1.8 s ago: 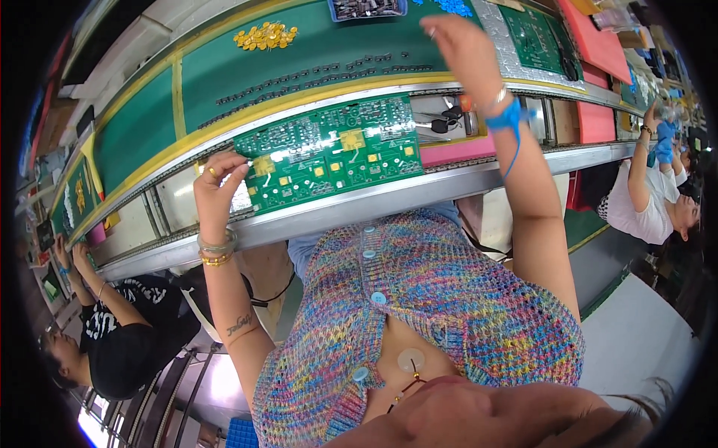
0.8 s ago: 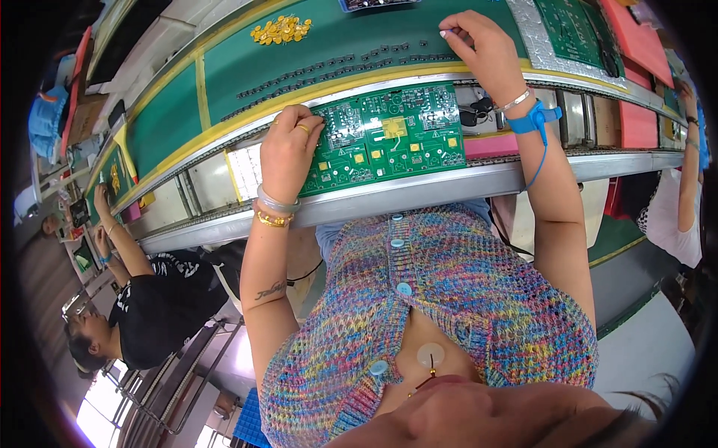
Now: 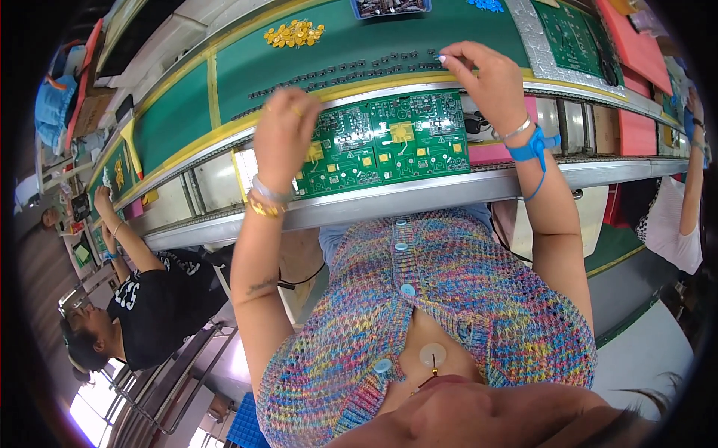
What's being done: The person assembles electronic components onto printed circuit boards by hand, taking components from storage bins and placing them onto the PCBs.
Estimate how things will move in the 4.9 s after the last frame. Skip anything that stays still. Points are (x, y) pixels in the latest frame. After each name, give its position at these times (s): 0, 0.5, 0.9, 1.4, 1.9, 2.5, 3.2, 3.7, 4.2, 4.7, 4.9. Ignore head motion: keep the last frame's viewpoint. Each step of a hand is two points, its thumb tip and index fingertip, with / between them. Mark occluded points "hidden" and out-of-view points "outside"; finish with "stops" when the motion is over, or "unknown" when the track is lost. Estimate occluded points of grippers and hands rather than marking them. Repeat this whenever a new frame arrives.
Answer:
small blue disc capacitor: (441, 57) (432, 102) (421, 102) (413, 102) (413, 102) hidden hidden hidden hidden hidden hidden
small blue disc capacitor: hidden hidden hidden hidden hidden (458, 63) (464, 64) (460, 62) (406, 113) (333, 119) (331, 118)
left hand: (317, 108)/(314, 98) (295, 46)/(290, 45) (291, 40)/(286, 41) (301, 100)/(304, 88) (373, 190)/(370, 183) (375, 185)/(367, 185) (375, 184)/(369, 187) (361, 161)/(353, 158) (309, 40)/(304, 35) (323, 35)/(318, 34) (325, 33)/(319, 35)
right hand: (445, 62)/(446, 57) (435, 104)/(441, 103) (427, 101)/(434, 103) (449, 21)/(448, 17) outside/(450, 2) (456, 65)/(454, 58) (460, 66)/(457, 58) (458, 66)/(457, 59) (416, 116)/(416, 111) (346, 114)/(357, 115) (347, 113)/(358, 115)

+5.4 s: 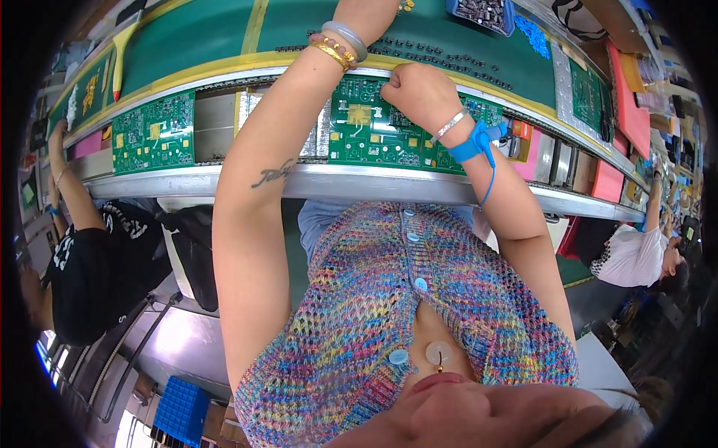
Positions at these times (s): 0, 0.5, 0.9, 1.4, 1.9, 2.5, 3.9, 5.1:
left hand: outside/(399, 2) (345, 125)/(336, 118) (326, 162)/(318, 161) (324, 160)/(315, 162) (324, 163)/(316, 167) (350, 122)/(339, 119) (461, 7)/outside (410, 129)/(418, 125)
right hand: (390, 89)/(401, 93) (496, 32)/(500, 26) (477, 17)/(483, 11) (477, 11)/(484, 8) (481, 14)/(489, 11) (497, 118)/(495, 107) (491, 168)/(493, 163) (502, 93)/(504, 84)

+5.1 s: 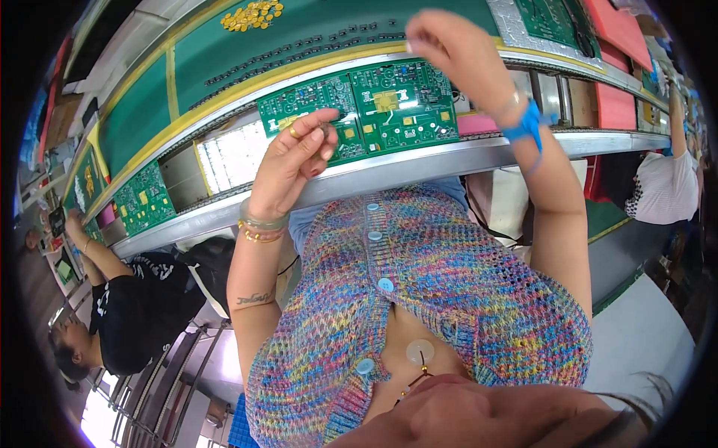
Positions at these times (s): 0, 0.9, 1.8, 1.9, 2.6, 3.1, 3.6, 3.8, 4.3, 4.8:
small black cylindrical capacitor: (340, 115) (344, 152) (342, 146) (343, 146) hidden hidden hidden hidden hidden hidden
left hand: (320, 128)/(333, 118) (339, 156)/(345, 143) (341, 153)/(335, 146) (341, 152)/(335, 145) (306, 159)/(309, 136) (312, 160)/(323, 148) (323, 162)/(326, 150) (330, 156)/(332, 145) (335, 155)/(328, 136) (251, 158)/(239, 135)
right hand: (421, 44)/(420, 33) (459, 132)/(456, 125) (412, 164)/(415, 157) (413, 164)/(416, 157) outside outside outside outside (389, 8)/(395, 2) (411, 26)/(414, 19)

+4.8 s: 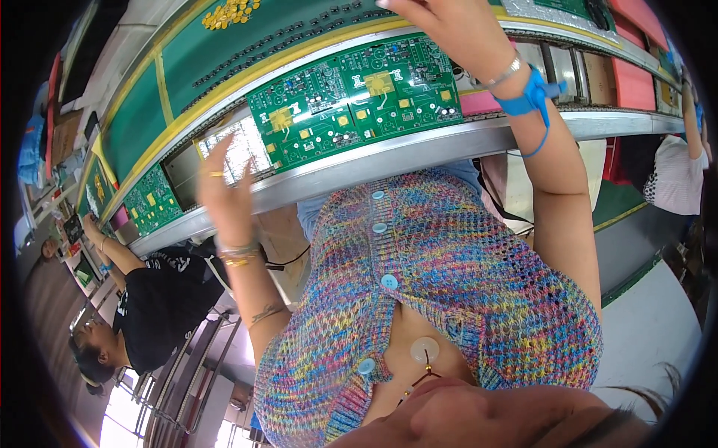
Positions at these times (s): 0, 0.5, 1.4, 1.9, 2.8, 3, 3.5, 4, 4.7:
green printed circuit board panel: (349, 96) (356, 93) (357, 98) (479, 71) stops
green printed circuit board panel: (148, 200) (153, 192) (207, 162) (289, 119) stops
small black cylindrical capacitor: hidden hidden hidden hidden hidden hidden (287, 89) (293, 140) (295, 153)
left hand: (248, 157)/(233, 136) (157, 193)/(145, 193) (246, 175)/(196, 168) (339, 167)/(285, 117) outside outside (280, 98)/(280, 84) (289, 149)/(288, 136) (291, 160)/(292, 150)
right hand: (392, 2)/outside (366, 159)/(345, 148) (412, 112)/(406, 98) (435, 106)/(427, 96) (398, 123)/(397, 115) (399, 124)/(398, 116) (404, 124)/(397, 118) (399, 124)/(388, 119) outside

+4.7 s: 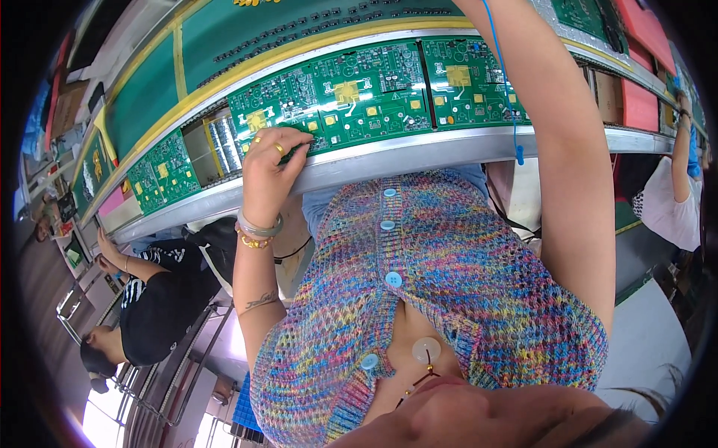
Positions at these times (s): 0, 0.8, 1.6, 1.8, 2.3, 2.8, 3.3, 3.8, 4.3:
left hand: (305, 149)/(308, 138) outside outside outside outside outside (308, 70)/(312, 54) (297, 147)/(295, 137) (301, 151)/(296, 142)
right hand: outside (409, 83)/(399, 70) (426, 123)/(420, 116) (425, 123)/(417, 116) (425, 122)/(417, 117) (427, 123)/(418, 116) (425, 123)/(418, 116) (424, 145)/(411, 126) (419, 145)/(410, 129)

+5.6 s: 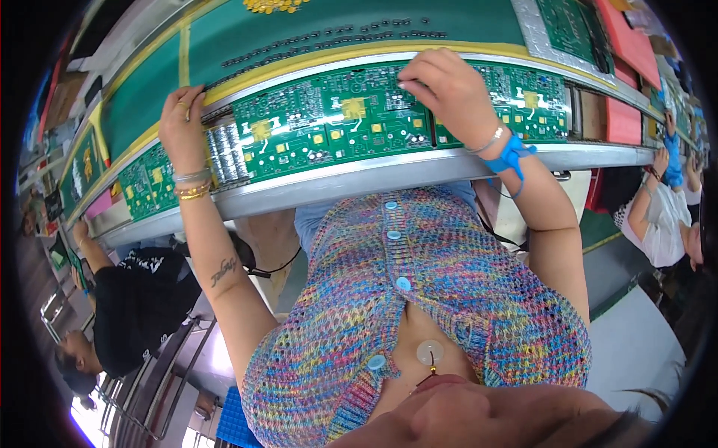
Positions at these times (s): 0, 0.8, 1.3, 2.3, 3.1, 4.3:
small blue disc capacitor: hidden hidden hidden (410, 47) (392, 75) (379, 75)
left hand: (202, 95)/(201, 87) (206, 99)/(203, 93) (281, 113)/(279, 105) (277, 40)/(268, 37) (274, 2)/outside (337, 132)/(330, 129)
right hand: (408, 86)/(408, 77) (409, 90)/(395, 81) outside (416, 46)/(417, 42) (394, 75)/(406, 79) (394, 55)/(411, 57)

